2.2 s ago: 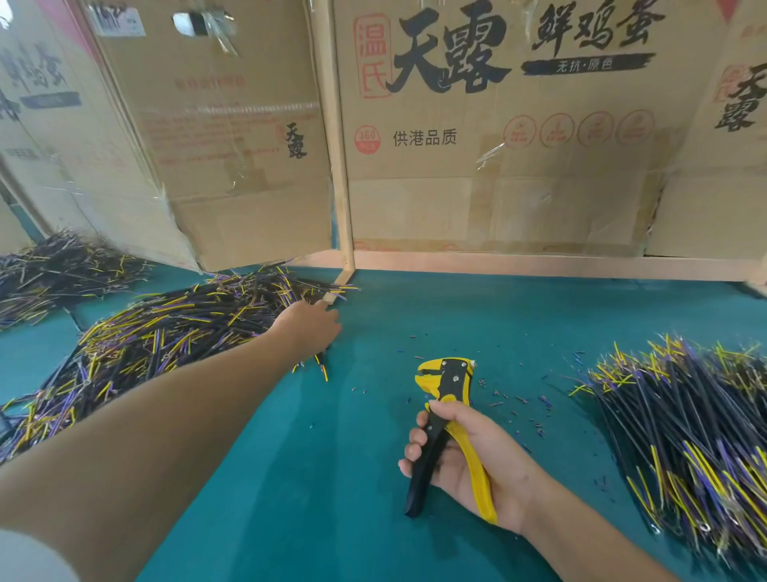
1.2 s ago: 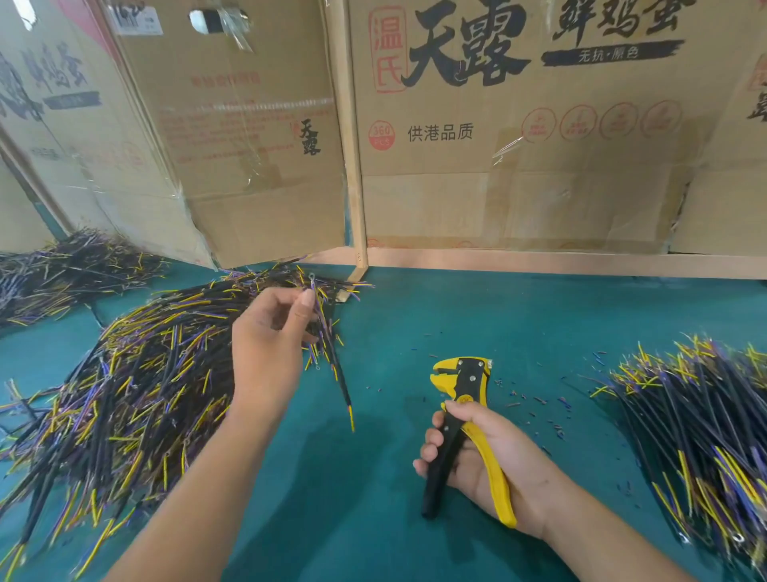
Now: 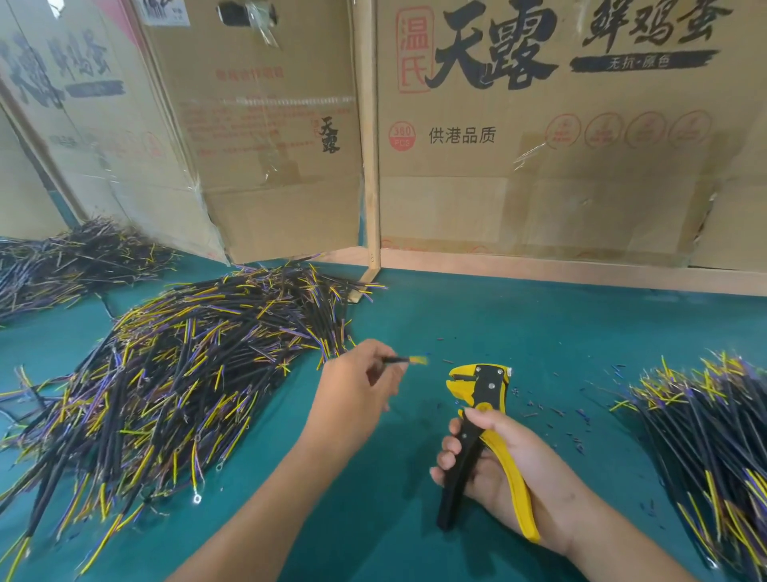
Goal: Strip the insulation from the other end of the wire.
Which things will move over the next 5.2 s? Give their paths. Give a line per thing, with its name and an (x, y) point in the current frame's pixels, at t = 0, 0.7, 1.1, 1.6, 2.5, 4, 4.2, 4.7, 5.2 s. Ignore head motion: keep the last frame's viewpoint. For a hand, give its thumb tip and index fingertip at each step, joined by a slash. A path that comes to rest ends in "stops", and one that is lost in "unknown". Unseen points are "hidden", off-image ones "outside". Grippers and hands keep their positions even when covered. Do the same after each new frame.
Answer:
yellow and black wire stripper: (482, 432) (480, 430) (480, 426) (480, 429) (509, 411) (520, 453) (520, 460) (520, 474) (523, 471)
black cable with yellow and purple leads: (393, 360) (396, 400) (407, 391) (401, 357) (388, 383) (413, 404) (422, 415) stops
left hand: (398, 362)/(397, 368) (412, 348)/(400, 393) (410, 350)/(400, 388) (409, 359)/(407, 363) (428, 372)/(404, 381) (429, 401)/(436, 386) (433, 415)/(441, 399) (432, 420)/(437, 397) (436, 423)/(441, 399)
right hand: (455, 418)/(445, 435) (452, 415)/(443, 434) (449, 417)/(444, 434) (453, 410)/(446, 434) (476, 416)/(466, 425) (481, 474)/(475, 485) (484, 487)/(477, 491) (494, 502)/(486, 509) (482, 481)/(494, 520)

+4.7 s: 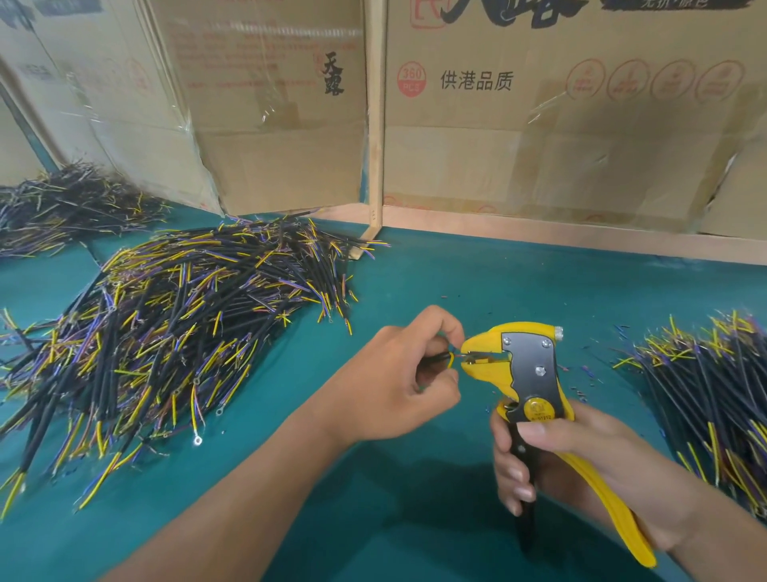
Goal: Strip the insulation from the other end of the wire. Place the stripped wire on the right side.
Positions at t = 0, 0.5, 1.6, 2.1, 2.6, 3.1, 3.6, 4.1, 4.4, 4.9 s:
yellow and black wire stripper: (538, 413) (539, 412) (549, 390) (545, 402) (541, 416) (543, 427) (544, 413) (559, 400) (551, 385) (525, 388)
black cable with yellow and purple leads: (434, 361) (436, 362) (417, 358) (425, 360) (431, 366) (428, 372) (426, 368) (414, 355) (406, 340) (420, 386)
left hand: (443, 365)/(449, 342) (447, 369)/(453, 344) (462, 362)/(441, 354) (463, 384)/(457, 343) (465, 391)/(466, 344) (457, 396)/(468, 347) (458, 392)/(457, 343) (444, 377)/(439, 329) (418, 340)/(424, 322) (465, 302)/(467, 325)
right hand: (512, 438)/(499, 448) (498, 420)/(505, 460) (532, 393)/(502, 419) unknown

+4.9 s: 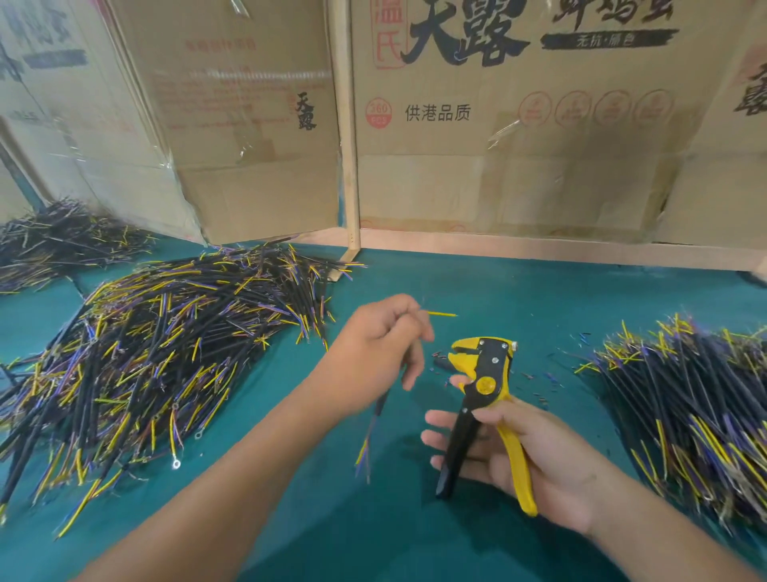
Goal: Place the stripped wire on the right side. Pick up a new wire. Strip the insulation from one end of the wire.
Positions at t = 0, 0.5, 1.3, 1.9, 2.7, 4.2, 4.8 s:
yellow and black wire stripper: (484, 396) (500, 440) (486, 385) (498, 382) (496, 385) (486, 395) (485, 395)
black cable with yellow and purple leads: (382, 400) (628, 361) hidden hidden hidden hidden hidden
black cable with yellow and purple leads: hidden hidden hidden (416, 347) (388, 342) (380, 314) (371, 330)
left hand: (421, 319)/(424, 341) (638, 320)/(622, 338) (320, 322)/(314, 304) (425, 325)/(401, 347) (410, 310)/(419, 322) (394, 309)/(400, 305) (413, 319)/(395, 330)
right hand: (469, 421)/(441, 389) (466, 418)/(434, 422) (470, 408)/(445, 380) (473, 394)/(449, 384) (466, 403)/(448, 398) (457, 417)/(436, 413) (456, 417)/(437, 413)

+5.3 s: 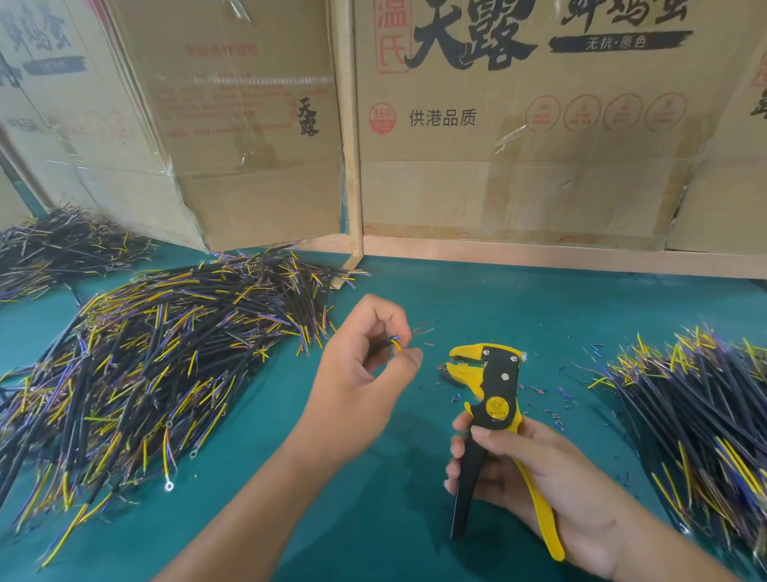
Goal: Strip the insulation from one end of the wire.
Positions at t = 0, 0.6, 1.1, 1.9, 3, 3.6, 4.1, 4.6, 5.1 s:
yellow and black wire stripper: (496, 415) (504, 413) (516, 426) (511, 436) (516, 429) (512, 448) (521, 435) (536, 421) (519, 416)
black cable with yellow and purple leads: (379, 347) (390, 355) (407, 373) (415, 378) (403, 379) (413, 389) (414, 391) (402, 381) (401, 379)
left hand: (413, 352)/(407, 345) (409, 365)/(416, 350) (429, 389)/(429, 364) (438, 400)/(434, 369) (417, 391)/(421, 361) (420, 397)/(426, 366) (422, 400)/(430, 367) (412, 391)/(419, 360) (418, 396)/(419, 358)
right hand: (467, 440)/(445, 433) (460, 439)/(446, 432) (481, 454)/(468, 458) (463, 454)/(481, 481) (479, 459)/(476, 467) (470, 471)/(477, 483) (471, 451)/(508, 486) (484, 430)/(522, 470) (482, 430)/(474, 442)

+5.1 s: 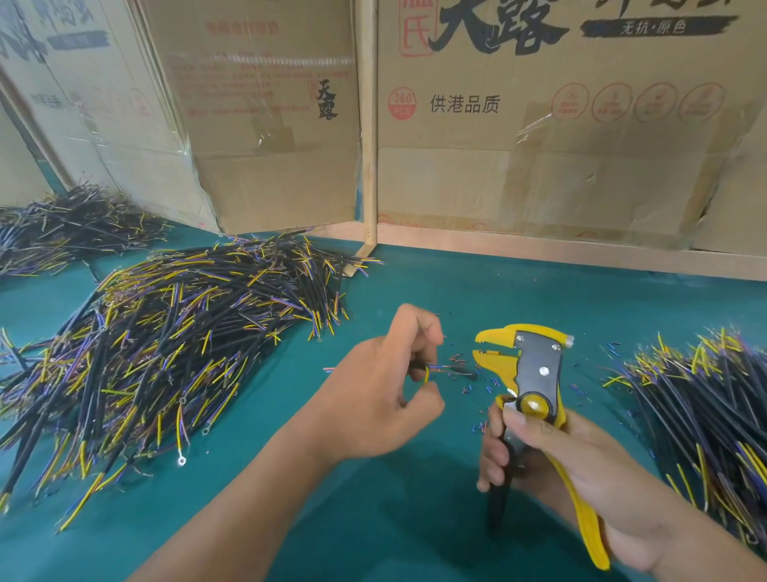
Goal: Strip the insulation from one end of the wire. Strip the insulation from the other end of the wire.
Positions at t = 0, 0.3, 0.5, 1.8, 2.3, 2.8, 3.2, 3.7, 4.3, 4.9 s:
yellow and black wire stripper: (535, 409) (534, 402) (533, 402) (531, 409) (534, 425) (534, 422) (530, 422) (530, 421) (528, 420) (523, 420)
black cable with yellow and purple leads: (416, 366) (412, 340) (406, 321) (411, 371) (648, 336) hidden hidden hidden hidden hidden
black cable with yellow and purple leads: hidden hidden hidden hidden hidden hidden hidden hidden (431, 276) (429, 347)
left hand: (432, 384)/(435, 346) (464, 358)/(429, 333) (434, 327)/(418, 336) (402, 314)/(425, 342) (634, 312)/(641, 326) (481, 281)/(475, 292) (344, 295)/(335, 290) (345, 291)/(336, 291) (414, 308)/(429, 278) (416, 304)/(414, 326)
right hand: (497, 421)/(487, 433) (493, 415)/(487, 426) (493, 411)/(488, 428) (498, 410)/(492, 426) (505, 405)/(504, 428) (503, 397)/(499, 422) (497, 403)/(493, 430) (496, 404)/(491, 431) (492, 410)/(489, 430) (494, 404)/(483, 428)

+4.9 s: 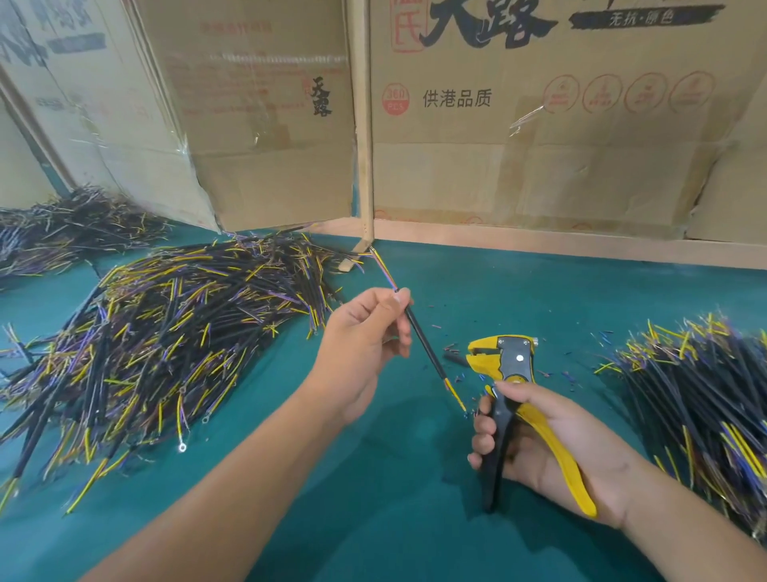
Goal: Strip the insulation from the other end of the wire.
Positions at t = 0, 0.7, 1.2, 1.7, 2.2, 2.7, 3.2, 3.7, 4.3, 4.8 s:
yellow and black wire stripper: (513, 403) (527, 382) (529, 384) (543, 375) (551, 371) (547, 372) (551, 371) (548, 372) stops
black cable with yellow and purple leads: (419, 334) (431, 335) (434, 338) (445, 368) (450, 366) (446, 368) (449, 367) (456, 370) (462, 371) (463, 371)
left hand: (406, 293)/(404, 313) (408, 302)/(410, 323) (401, 305)/(381, 307) (469, 362)/(457, 381) (471, 358)/(473, 382) (474, 360)/(476, 375) (466, 359)/(488, 360) (480, 374)/(478, 380) (483, 369)/(491, 378) (479, 362)/(511, 355)
right hand: (484, 389)/(474, 413) (497, 387)/(483, 393) (485, 393)/(485, 401) (499, 372)/(495, 386) (513, 355)/(502, 378) (506, 365)/(496, 382) (508, 372)/(501, 376) (507, 364)/(496, 379) (510, 361)/(496, 383) (498, 375)/(491, 384)

